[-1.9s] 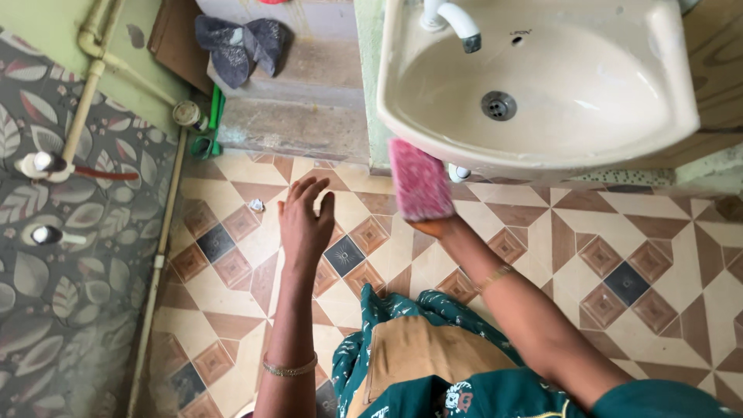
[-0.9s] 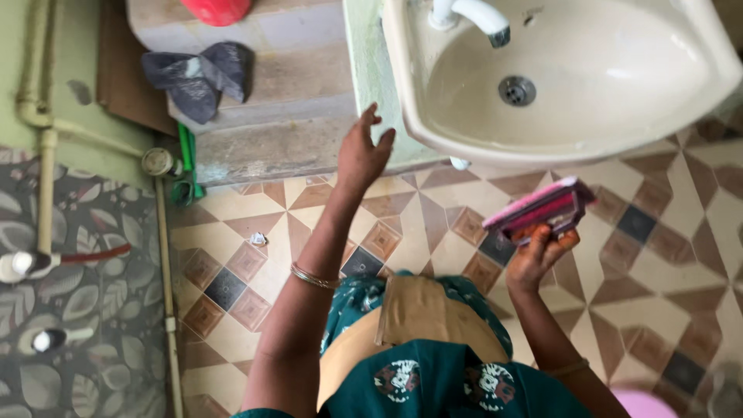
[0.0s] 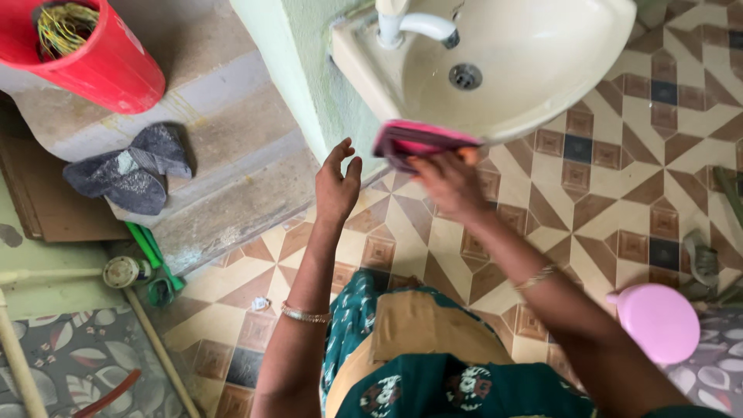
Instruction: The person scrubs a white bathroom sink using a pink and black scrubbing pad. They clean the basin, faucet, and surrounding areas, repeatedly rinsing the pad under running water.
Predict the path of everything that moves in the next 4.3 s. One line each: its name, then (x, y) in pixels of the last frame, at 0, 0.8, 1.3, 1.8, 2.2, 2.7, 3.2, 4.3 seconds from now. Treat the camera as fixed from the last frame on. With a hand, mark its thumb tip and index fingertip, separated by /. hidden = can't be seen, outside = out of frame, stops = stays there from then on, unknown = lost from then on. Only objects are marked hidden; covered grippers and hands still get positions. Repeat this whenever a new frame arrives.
pink scrubbing pad with dark handle: (426, 143) (386, 122) (378, 95) (372, 77) (361, 74) (366, 74) (360, 88) (398, 98)
left hand: (356, 159)/(346, 139) (363, 134)/(367, 141) (361, 114)/(371, 127) (358, 87)/(360, 59) (338, 63)/(348, 35) (325, 82)/(332, 75) (324, 96)/(333, 90) (326, 94)/(341, 92)
right hand: (414, 177)/(415, 160) (374, 146)/(368, 138) (354, 114)/(350, 107) (376, 80)/(378, 51) (376, 75)/(382, 49) (354, 114)/(347, 86) (346, 121)/(338, 95) (413, 76)/(414, 76)

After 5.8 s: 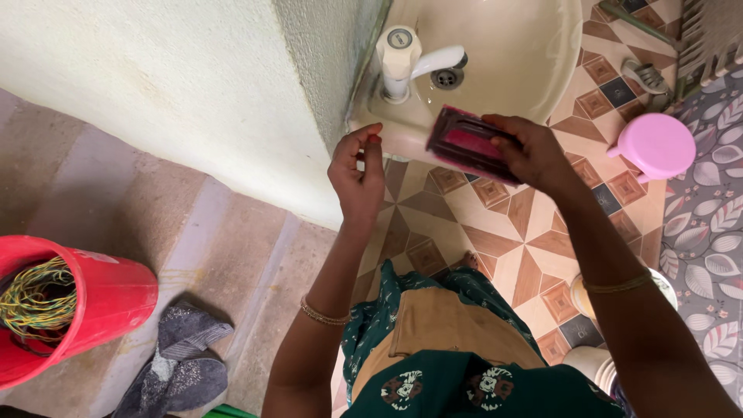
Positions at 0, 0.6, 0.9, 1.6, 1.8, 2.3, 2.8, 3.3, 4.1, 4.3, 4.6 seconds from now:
pink scrubbing pad with dark handle: (476, 145) (485, 137) (494, 64) (464, 46) (465, 44) (423, 53) (413, 79) (435, 76) (426, 45) (430, 70) (427, 73)
left hand: (375, 138)/(380, 126) (467, 157)/(458, 126) (481, 129)/(470, 98) (437, 149)/(421, 120) (426, 147)/(410, 120) (417, 151)/(403, 124) (412, 149)/(398, 121) (405, 161)/(390, 134) (422, 161)/(412, 133) (412, 162)/(402, 135) (411, 166)/(405, 139)
right hand: (490, 138)/(481, 118) (498, 131)/(486, 108) (502, 81)/(495, 55) (482, 57)/(470, 33) (478, 76)/(465, 56) (434, 97)/(409, 79) (431, 114)/(402, 106) (452, 106)/(420, 98) (445, 21)/(427, 24) (459, 59)/(441, 55) (451, 62)/(438, 60)

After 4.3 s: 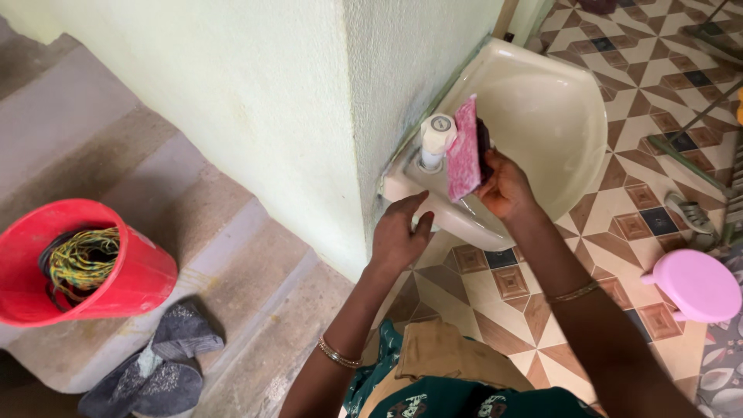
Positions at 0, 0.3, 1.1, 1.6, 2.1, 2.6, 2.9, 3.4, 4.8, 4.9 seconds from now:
pink scrubbing pad with dark handle: (466, 147) (463, 149) (453, 135) (463, 153) (490, 140) (483, 139) (463, 107) (450, 164) (428, 173) (429, 165)
left hand: (432, 216)/(428, 192) (430, 219)/(429, 195) (407, 233)/(410, 209) (390, 235)/(392, 210) (410, 215)/(406, 191) (438, 189)/(428, 169) (443, 191)/(431, 173) (423, 174)/(405, 141) (420, 185)/(400, 169) (422, 181)/(401, 162)
right hand: (493, 144)/(478, 138) (485, 145)/(474, 141) (441, 168)/(436, 141) (457, 183)/(452, 156) (509, 123)/(492, 128) (491, 118)/(477, 128) (456, 85)/(447, 93) (434, 154)/(426, 143) (419, 149)/(416, 142) (424, 143)/(420, 136)

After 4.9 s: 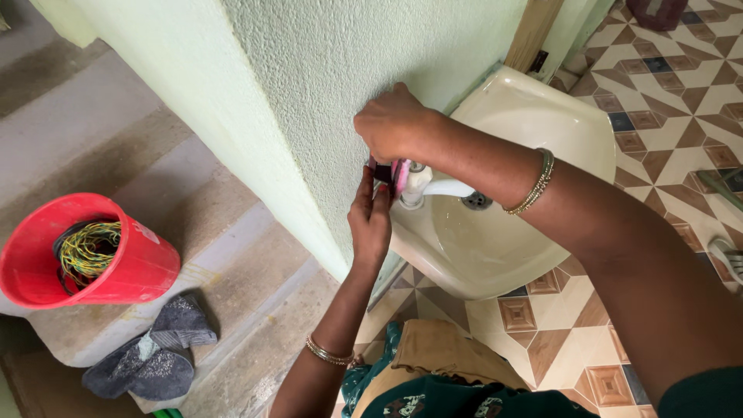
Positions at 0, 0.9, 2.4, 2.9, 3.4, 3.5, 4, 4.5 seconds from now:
pink scrubbing pad with dark handle: (392, 175) (441, 165) (416, 167) (438, 136) (449, 136) (437, 130) (453, 126) (413, 153)
left hand: (382, 190)/(368, 168) (426, 211)/(422, 171) (412, 214)/(401, 198) (413, 210)/(403, 192) (403, 214)/(394, 199) (404, 216)/(396, 200) (405, 214)/(397, 199) (398, 221)/(389, 207)
right hand: (388, 153)/(386, 144) (463, 200)/(471, 173) (446, 190)/(426, 176) (460, 116)/(452, 126) (459, 109)/(455, 117) (454, 105)/(448, 114) (466, 103)/(458, 109) (431, 186)/(417, 168)

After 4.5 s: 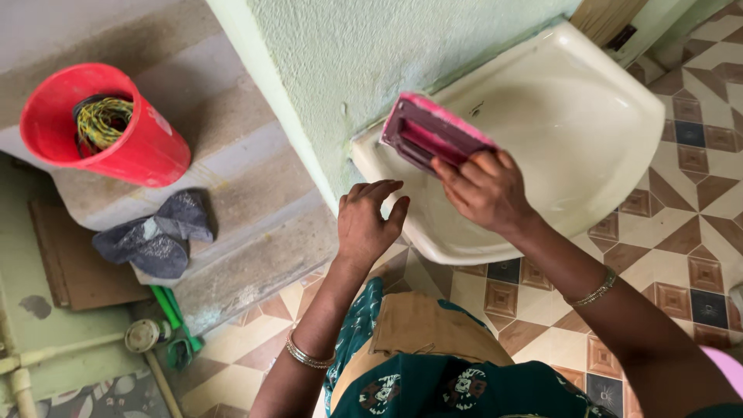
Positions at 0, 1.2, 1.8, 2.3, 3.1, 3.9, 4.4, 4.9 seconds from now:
pink scrubbing pad with dark handle: (439, 137) (430, 184) (382, 166) (399, 162) (475, 237) (459, 223) (415, 179) (451, 203)
left hand: (404, 202)/(400, 186) (348, 184)/(355, 165) (374, 196)/(387, 152) (365, 213)/(380, 188) (357, 204)/(373, 177) (378, 189)/(380, 162) (356, 186)/(352, 159) (339, 178)/(334, 149)
right hand: (449, 177)/(438, 154) (440, 184)/(454, 168) (401, 179)/(413, 164) (410, 165)/(421, 151) (483, 243)/(497, 224) (471, 229)/(486, 206) (429, 180)/(431, 160) (465, 195)/(464, 178)

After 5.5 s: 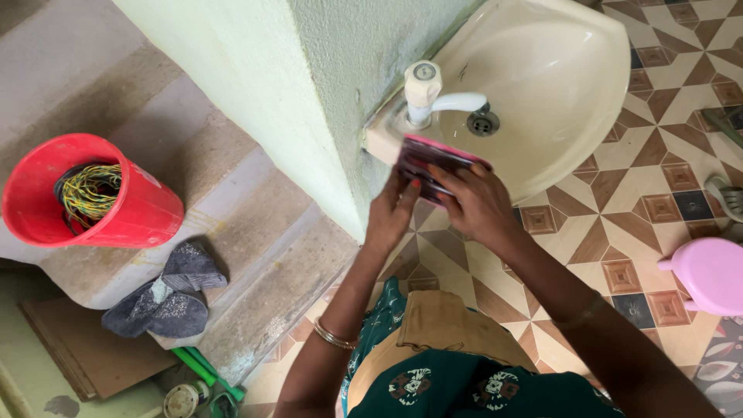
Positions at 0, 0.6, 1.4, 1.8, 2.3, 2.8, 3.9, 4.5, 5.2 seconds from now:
pink scrubbing pad with dark handle: (440, 170) (461, 185) (550, 167) (531, 180) (494, 190) (511, 178) (504, 108) (494, 113) (464, 122)
left hand: (414, 182)/(398, 161) (468, 195)/(440, 159) (453, 158)/(443, 147) (430, 176)/(419, 166) (489, 196)/(465, 166) (512, 190)/(492, 151) (519, 149)/(496, 101) (502, 144)/(464, 109) (430, 129)/(406, 108)
right hand: (446, 198)/(434, 165) (479, 195)/(471, 163) (557, 165)/(542, 148) (541, 172)/(525, 154) (505, 192)/(487, 169) (510, 174)/(496, 151) (519, 142)/(508, 116) (512, 93)/(495, 90) (475, 101)/(459, 112)

